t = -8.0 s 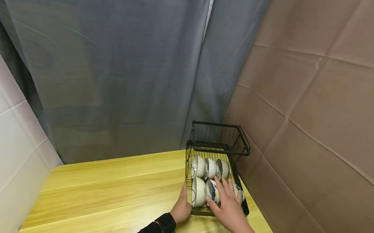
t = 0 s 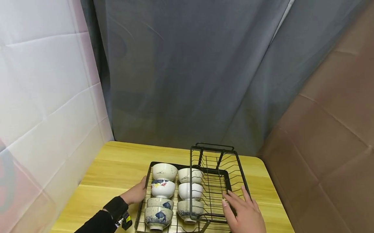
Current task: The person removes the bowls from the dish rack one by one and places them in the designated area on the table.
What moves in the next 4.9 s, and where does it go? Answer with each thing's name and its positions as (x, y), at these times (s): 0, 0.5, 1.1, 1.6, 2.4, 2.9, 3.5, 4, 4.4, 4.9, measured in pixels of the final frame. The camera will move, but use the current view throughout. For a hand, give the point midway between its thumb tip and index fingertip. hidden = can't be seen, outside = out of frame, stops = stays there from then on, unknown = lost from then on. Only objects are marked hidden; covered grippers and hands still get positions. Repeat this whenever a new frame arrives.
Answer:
cream bowl with dark rim: (165, 172) (165, 172) (169, 173) (168, 173) (168, 174) (165, 172) (142, 161) (126, 171) (120, 172) (117, 173)

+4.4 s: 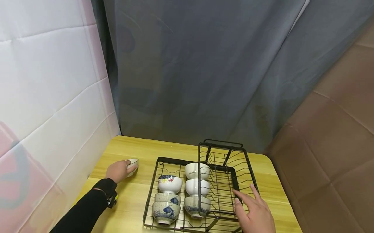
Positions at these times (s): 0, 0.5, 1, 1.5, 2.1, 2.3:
cream bowl with dark rim: (129, 167) (126, 168) (125, 173) stops
left hand: (137, 169) (139, 175) (138, 186) (138, 187) (182, 160) (191, 159)

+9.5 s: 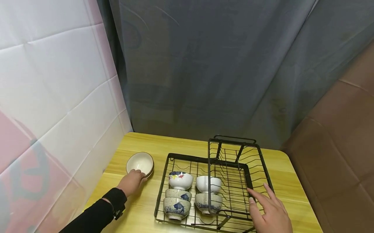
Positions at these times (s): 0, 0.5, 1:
cream bowl with dark rim: (141, 168) (149, 157) hidden
cream bowl with dark rim: (140, 165) (149, 153) hidden
left hand: (150, 181) (158, 168) unknown

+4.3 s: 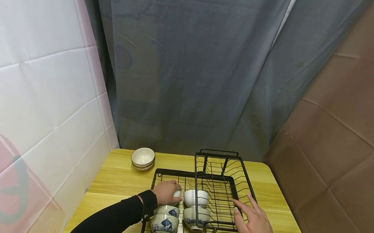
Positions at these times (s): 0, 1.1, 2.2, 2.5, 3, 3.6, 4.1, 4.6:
white bowl with colorful flower pattern: (172, 195) (171, 196) (149, 185) (144, 185) (137, 185) (139, 184) (137, 182) (136, 181)
left hand: (186, 196) (181, 190) (160, 179) (154, 178) (146, 181) (148, 185) (152, 185) (150, 188)

